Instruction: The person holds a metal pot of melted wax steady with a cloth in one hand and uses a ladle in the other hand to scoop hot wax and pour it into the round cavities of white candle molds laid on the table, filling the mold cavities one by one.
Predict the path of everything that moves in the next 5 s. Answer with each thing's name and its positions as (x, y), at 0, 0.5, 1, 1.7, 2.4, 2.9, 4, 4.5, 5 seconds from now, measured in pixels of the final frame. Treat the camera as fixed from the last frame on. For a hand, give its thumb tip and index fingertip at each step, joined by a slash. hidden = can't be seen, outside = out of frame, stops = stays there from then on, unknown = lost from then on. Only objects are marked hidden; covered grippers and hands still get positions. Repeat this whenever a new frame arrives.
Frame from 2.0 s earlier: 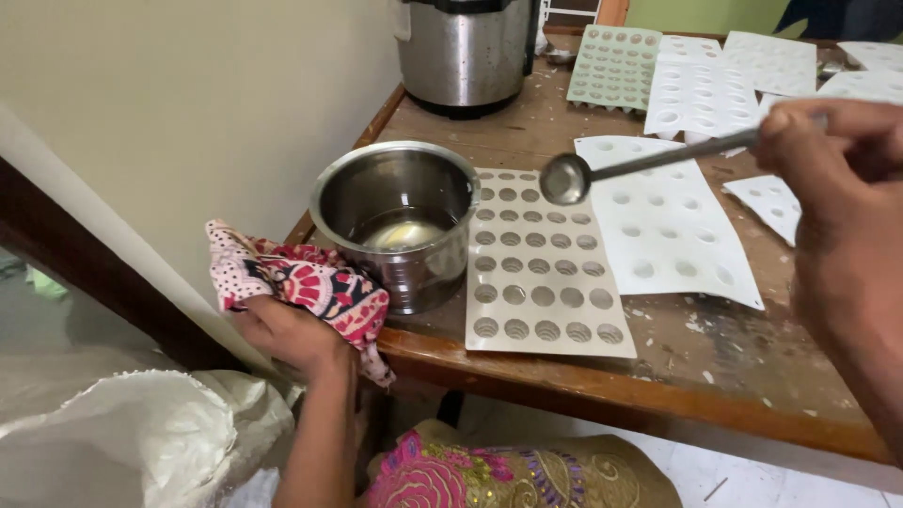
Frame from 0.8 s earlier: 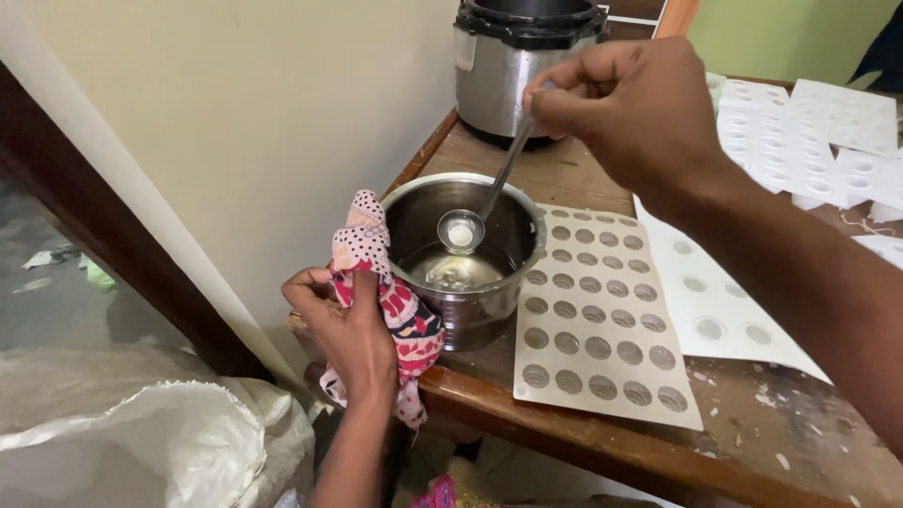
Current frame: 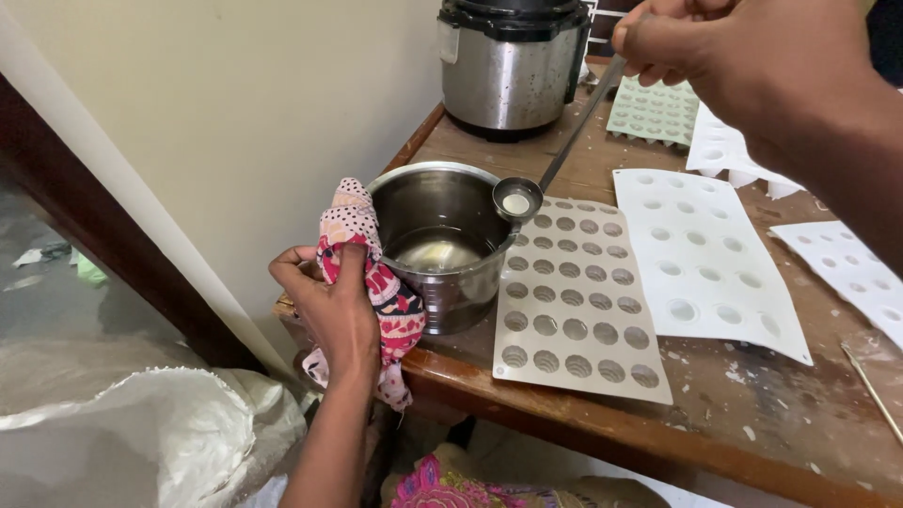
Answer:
small steel ladle: (562, 155) (648, 177) (744, 295) (744, 305) (751, 307) (746, 305) (742, 309) (742, 313) (689, 270)
left hand: (353, 242)/(317, 251) (340, 256)/(326, 254) (338, 262)/(323, 251) (333, 254)/(320, 257) (332, 254)/(323, 256) (334, 252)/(322, 253) (335, 257)/(325, 256) (336, 254)/(325, 256) (341, 252)/(323, 252)
right hand: (628, 47)/(643, 58) (745, 63)/(749, 78) (835, 244)/(836, 236) (830, 275)/(833, 259) (821, 293)/(826, 271) (827, 284)/(835, 264) (810, 295)/(816, 272) (815, 300)/(817, 280) (774, 218)/(777, 207)

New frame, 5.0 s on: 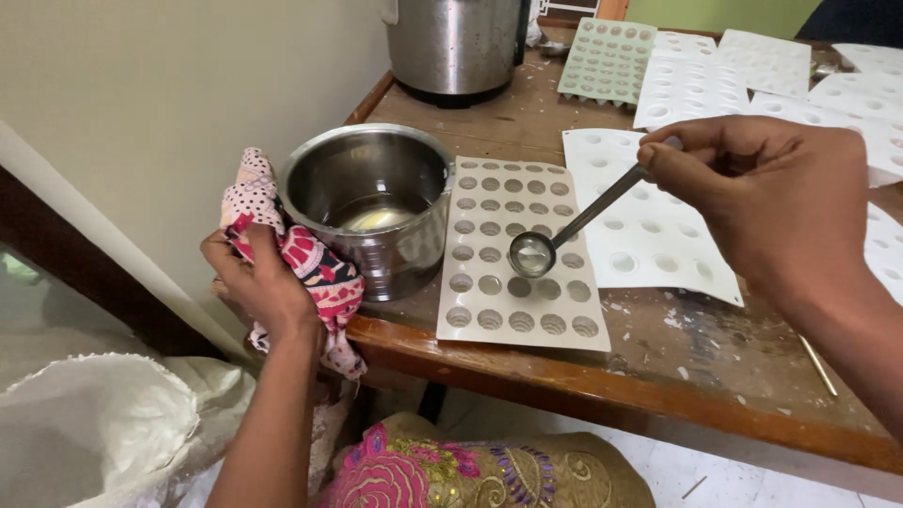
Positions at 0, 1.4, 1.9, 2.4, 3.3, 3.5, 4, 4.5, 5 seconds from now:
small steel ladle: (586, 216) (467, 241) (459, 259) (459, 280) (533, 136) (379, 155) (363, 165) (389, 122) (422, 116)
right hand: (653, 156)/(660, 146) (488, 249)/(492, 231) (482, 278)/(489, 260) (481, 355)/(477, 329) (637, 105)/(632, 132) (409, 88)/(414, 83) (369, 87)/(376, 82) (421, 12)/(430, 13) outside/(470, 4)

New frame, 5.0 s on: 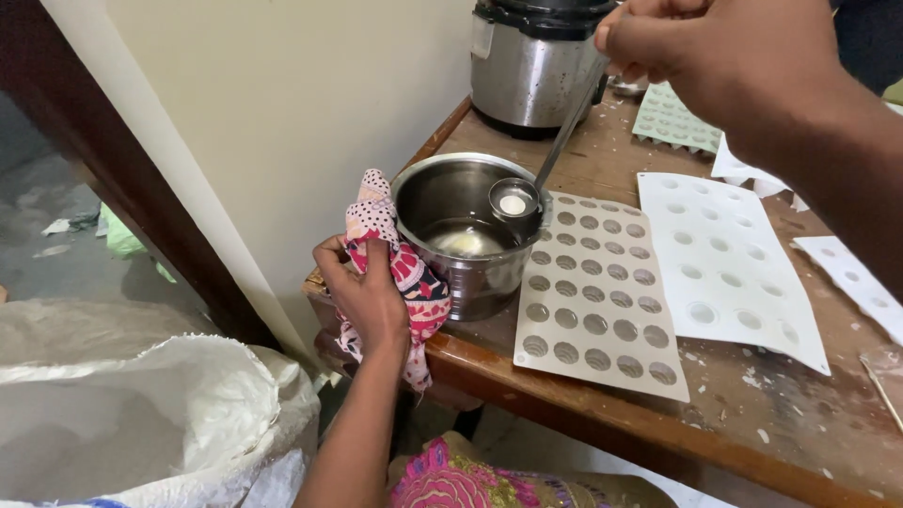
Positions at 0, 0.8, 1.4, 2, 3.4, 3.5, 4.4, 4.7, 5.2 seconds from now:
small steel ladle: (553, 155) (508, 153) (551, 165) (642, 174) (574, 289) (575, 289) (570, 295) (572, 300) (611, 272)
right hand: (607, 33)/(623, 62) (555, 107)/(559, 99) (622, 76)/(627, 97) (775, 75)/(765, 88) (624, 321)/(636, 304) (625, 326)/(636, 309) (609, 353)/(623, 335) (605, 354)/(620, 343) (704, 233)/(706, 238)

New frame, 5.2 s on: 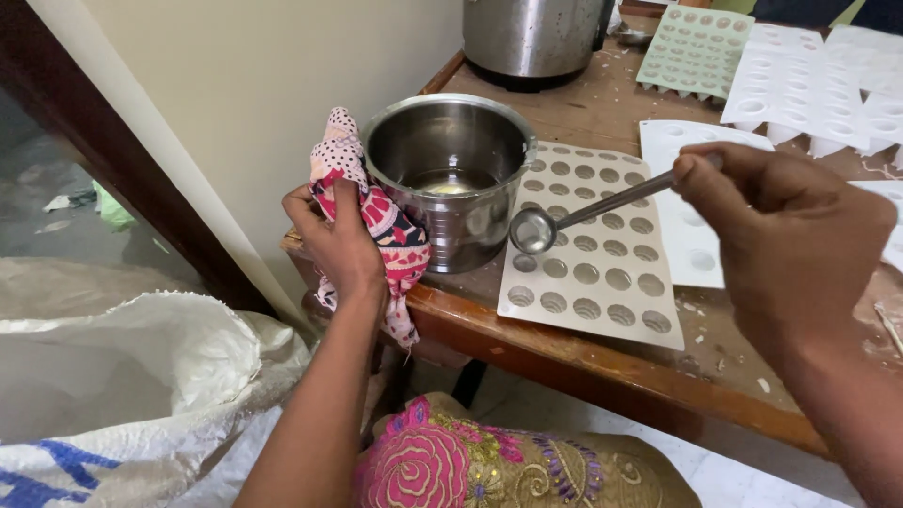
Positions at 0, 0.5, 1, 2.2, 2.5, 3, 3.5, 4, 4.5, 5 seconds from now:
small steel ladle: (593, 210) (583, 67) (470, 148) (507, 99) (507, 111) (534, 112) (543, 121) (555, 114) (582, 95) (605, 82)
left hand: (341, 178)/(327, 190) (341, 176)/(322, 185) (337, 162)/(328, 175) (338, 155)/(331, 179) (336, 153)/(332, 178) (329, 147)/(328, 174) (382, 122)/(326, 138) (390, 132)/(363, 170) (385, 129)/(377, 156) (380, 129)/(374, 162)
right hand: (693, 157)/(697, 165) outside/(742, 5) (465, 79)/(474, 86) (540, 20)/(546, 9) (540, 9)/(546, 7) (616, 1)/(613, 12) (617, 8)/(614, 19) outside/(630, 12) outside outside

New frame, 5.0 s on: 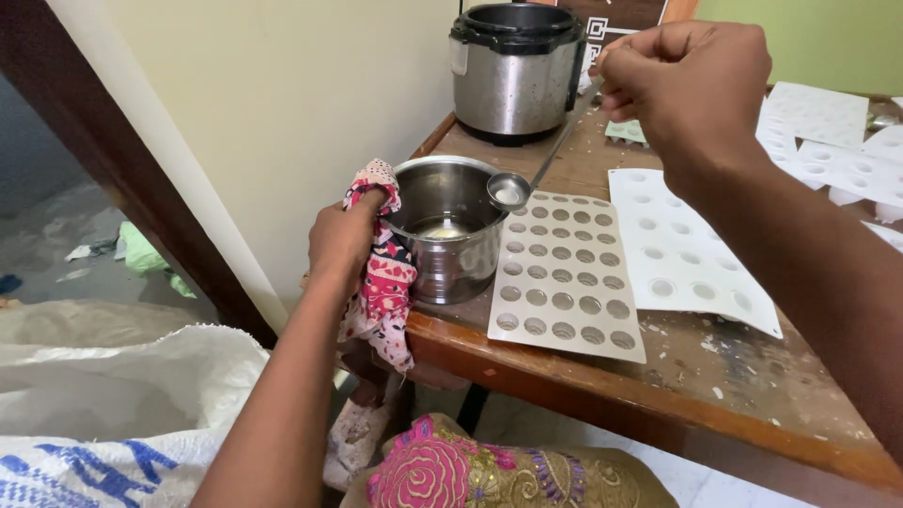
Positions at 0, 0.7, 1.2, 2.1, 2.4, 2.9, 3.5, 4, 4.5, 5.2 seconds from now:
small steel ladle: (549, 158) (580, 230) (542, 290) (540, 295) (539, 295) (537, 296) (533, 300) (527, 304) stops
pink patterned cloth: (385, 257) (378, 253) (369, 256) (366, 254) (366, 254) stops
left hand: (380, 192)/(375, 218) (338, 207)/(355, 217) (325, 210)/(348, 214) (323, 210)/(346, 208) (321, 210)/(346, 208) (321, 209)/(346, 210) (318, 209)/(344, 209) stops
right hand: (609, 54)/(608, 62) (665, 135)/(662, 145) (595, 237)/(600, 230) (593, 260)/(601, 249) (588, 266)/(596, 255) (581, 279)/(588, 266) (578, 288)/(586, 277) (566, 296)/(574, 281) (567, 301)/(575, 285) (563, 317)/(573, 302)

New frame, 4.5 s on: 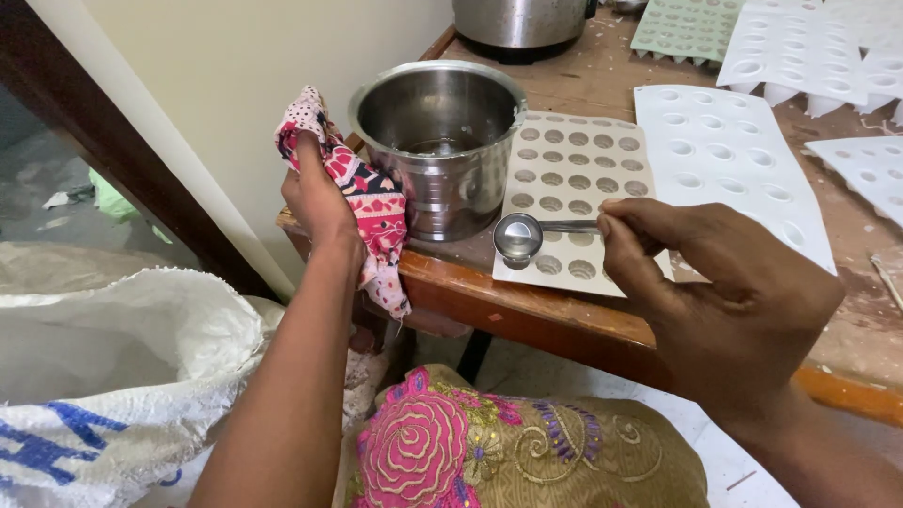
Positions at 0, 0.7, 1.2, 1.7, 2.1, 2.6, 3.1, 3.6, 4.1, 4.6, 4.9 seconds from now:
small steel ladle: (559, 226) (557, 231) (559, 233) (558, 237) (555, 239) (556, 241) (560, 236) (559, 240) (555, 253) (570, 239) (606, 191)
right hand: (611, 219)/(621, 199) (604, 240)/(618, 220) (604, 246)/(618, 227) (606, 259)/(617, 242) (606, 271)/(620, 255) (607, 284)/(623, 274) (609, 296)/(632, 280) (605, 318)/(622, 297) (583, 362)/(593, 332) (610, 305)/(629, 290) (725, 162)/(731, 157)

